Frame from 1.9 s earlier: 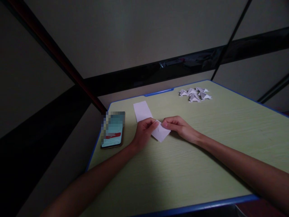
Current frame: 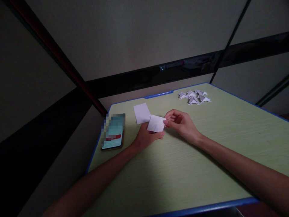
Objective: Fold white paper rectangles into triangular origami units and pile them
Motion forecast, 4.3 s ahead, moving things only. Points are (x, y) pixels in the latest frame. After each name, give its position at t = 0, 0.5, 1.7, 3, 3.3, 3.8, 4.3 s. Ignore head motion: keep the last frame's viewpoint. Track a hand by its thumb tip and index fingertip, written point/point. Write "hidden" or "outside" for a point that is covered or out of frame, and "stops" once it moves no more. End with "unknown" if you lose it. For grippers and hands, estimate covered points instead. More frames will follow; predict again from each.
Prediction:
left hand: (164, 134)/(162, 131) (158, 124)/(160, 126) (159, 125)/(162, 126) (161, 126)/(161, 126) (161, 126)/(160, 128) (161, 125)/(161, 130) (161, 127)/(160, 132)
right hand: (163, 122)/(165, 119) (163, 126)/(168, 120) (165, 128)/(163, 130) (163, 128)/(164, 129) (163, 128)/(164, 129) (163, 129)/(165, 129) (164, 129)/(163, 126)

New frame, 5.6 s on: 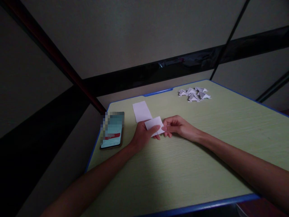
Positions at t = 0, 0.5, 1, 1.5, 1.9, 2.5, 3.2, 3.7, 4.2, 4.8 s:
partly folded white paper: (154, 127) (157, 127) (159, 128) (160, 127) (157, 128) (157, 126) (158, 127) (158, 128) stops
right hand: (161, 130)/(166, 133) (163, 128)/(170, 134) (164, 128)/(172, 134) (164, 127)/(170, 135) (161, 127)/(166, 136) (160, 128)/(168, 138) (165, 123)/(167, 126) (165, 125)/(169, 132) (165, 124)/(168, 131) (165, 128)/(165, 125)

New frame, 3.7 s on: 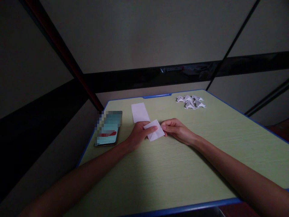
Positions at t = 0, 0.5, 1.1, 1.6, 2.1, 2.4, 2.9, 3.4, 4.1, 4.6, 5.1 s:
left hand: (157, 128)/(156, 132) (157, 128)/(157, 131) (158, 130)/(156, 133) (157, 128)/(156, 133) (159, 133)/(160, 132) (160, 134)/(160, 133) (161, 134)/(160, 134) (160, 129)/(159, 134) (159, 128)/(158, 133) stops
right hand: (162, 127)/(165, 134) (162, 126)/(163, 134) (161, 131)/(161, 128) (160, 134)/(160, 133) (160, 131)/(158, 132) (159, 127)/(161, 129) (159, 126)/(161, 127) (159, 124)/(161, 126) (158, 124)/(161, 126) (157, 126)/(162, 132) (158, 125)/(163, 131)

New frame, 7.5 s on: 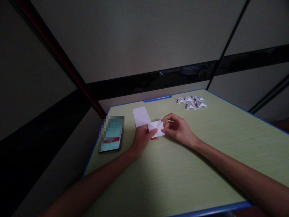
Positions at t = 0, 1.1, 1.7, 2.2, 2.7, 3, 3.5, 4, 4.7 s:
right hand: (162, 131)/(164, 123) (163, 133)/(161, 134) (162, 133)/(161, 131) (161, 131)/(162, 133) (163, 131)/(164, 133) (161, 131)/(161, 132) (161, 131)/(161, 129) (161, 129)/(163, 130) (159, 130)/(164, 136)

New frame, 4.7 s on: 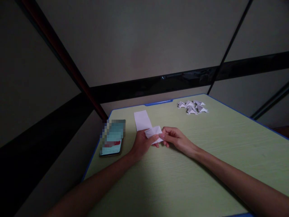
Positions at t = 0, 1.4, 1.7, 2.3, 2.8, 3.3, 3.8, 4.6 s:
partly folded white paper: (154, 135) (160, 146) (158, 139) (156, 138) (155, 134) (155, 134) (157, 137) (158, 137)
left hand: (160, 136)/(159, 139) (165, 147)/(163, 150) (162, 139)/(162, 143) (160, 137)/(159, 140) (158, 132)/(157, 135) (157, 133)/(157, 136) (159, 136)/(160, 139) (161, 137)/(160, 143)
right hand: (159, 135)/(164, 141) (160, 142)/(161, 151) (160, 136)/(166, 144) (160, 138)/(166, 144) (162, 137)/(161, 134) (165, 133)/(162, 136) (165, 137)/(162, 134) (163, 136)/(164, 134)

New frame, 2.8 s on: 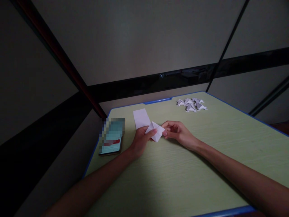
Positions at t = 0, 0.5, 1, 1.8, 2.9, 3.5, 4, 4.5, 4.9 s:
left hand: (157, 130)/(157, 133) (157, 131)/(157, 134) (159, 133)/(159, 137) (161, 134)/(160, 140) (161, 136)/(160, 140) (160, 135)/(158, 142) (160, 134)/(158, 142) (160, 134)/(158, 144) (161, 137)/(159, 140)
right hand: (161, 134)/(161, 132) (164, 131)/(161, 134) (164, 134)/(161, 132) (162, 133)/(163, 132) (161, 132)/(163, 133) (160, 130)/(164, 132) (161, 129)/(163, 132) stops

